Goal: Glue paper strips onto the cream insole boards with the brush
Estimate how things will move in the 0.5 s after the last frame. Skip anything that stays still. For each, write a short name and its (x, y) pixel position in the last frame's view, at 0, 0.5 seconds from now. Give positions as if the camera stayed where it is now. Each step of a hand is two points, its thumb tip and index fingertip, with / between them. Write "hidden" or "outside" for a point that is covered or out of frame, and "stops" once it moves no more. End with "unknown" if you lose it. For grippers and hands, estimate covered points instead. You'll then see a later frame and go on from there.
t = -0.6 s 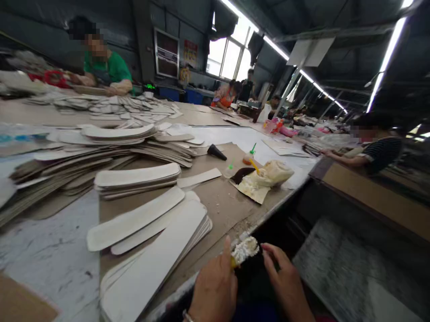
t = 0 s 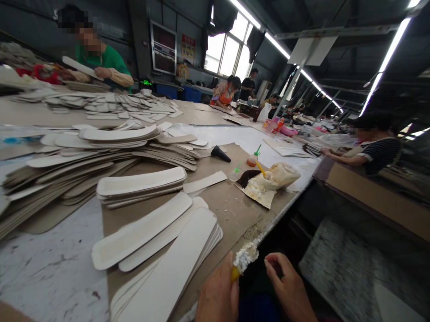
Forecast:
yellow-handled glue brush: (240, 266) (227, 281)
left hand: (228, 282)/(231, 254) (225, 288)/(226, 263)
right hand: (266, 262)/(266, 264) (265, 271)/(267, 283)

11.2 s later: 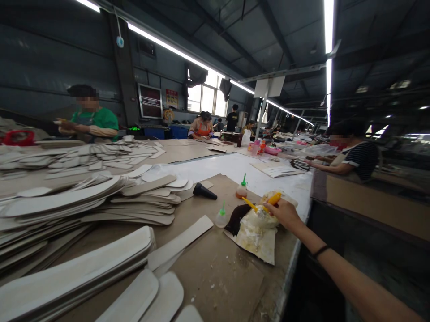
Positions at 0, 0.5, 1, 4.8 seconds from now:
yellow-handled glue brush: (271, 200) (254, 239) outside hidden
bunch of white paper strips: (180, 243) (180, 243) (180, 243) (118, 213)

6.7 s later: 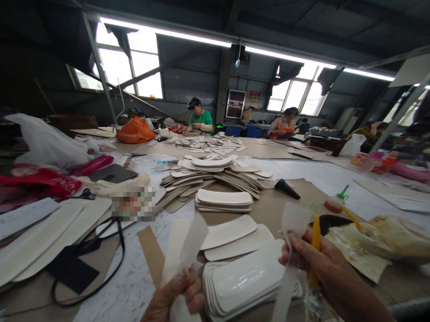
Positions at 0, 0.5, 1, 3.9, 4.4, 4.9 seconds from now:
yellow-handled glue brush: (314, 259) (269, 271) (239, 269) (309, 241) (305, 252) (301, 267)
bunch of white paper strips: (181, 273) (177, 306) outside hidden (164, 304) (155, 301)
single translucent paper strip: (290, 257) (281, 300) (260, 285) (258, 273) (244, 273) (234, 286)
cream insole board: (250, 276) (250, 276) (250, 276) (262, 285) (252, 285) (244, 302)
right hand: (286, 234)/(287, 247) (257, 280)/(272, 289) (237, 283)/(244, 284) (290, 244)/(301, 256) (283, 252)/(289, 264) (278, 266)/(281, 274)

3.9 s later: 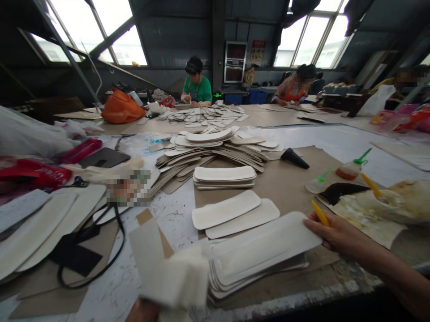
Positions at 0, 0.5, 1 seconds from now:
yellow-handled glue brush: (322, 216) (318, 231) (313, 247)
bunch of white paper strips: hidden (157, 296) (152, 288)
single translucent paper strip: (262, 248) (246, 257) (236, 268)
cream insole board: (265, 248) (251, 259) (241, 270)
right hand: (299, 220)/(311, 230) (291, 232)/(297, 241) (286, 247)/(288, 252)

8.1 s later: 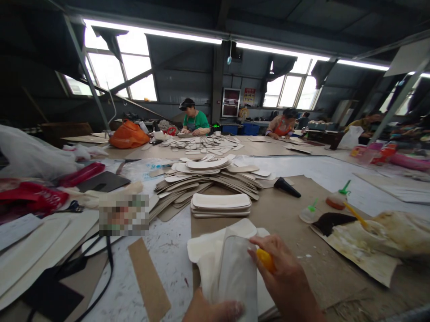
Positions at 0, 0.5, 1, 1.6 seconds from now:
yellow-handled glue brush: (265, 259) (249, 285) (255, 267) (268, 249)
single translucent paper strip: (235, 279) (230, 275) (239, 293) (238, 302)
cream insole board: (241, 284) (235, 281) (244, 300) (242, 309)
left hand: (239, 302)/(235, 288) (238, 299)/(237, 285) (245, 318)/(240, 280) (246, 320)/(243, 284)
right hand: (254, 252)/(249, 241) (256, 276)/(246, 273) (258, 262)/(245, 250) (247, 255)/(250, 254)

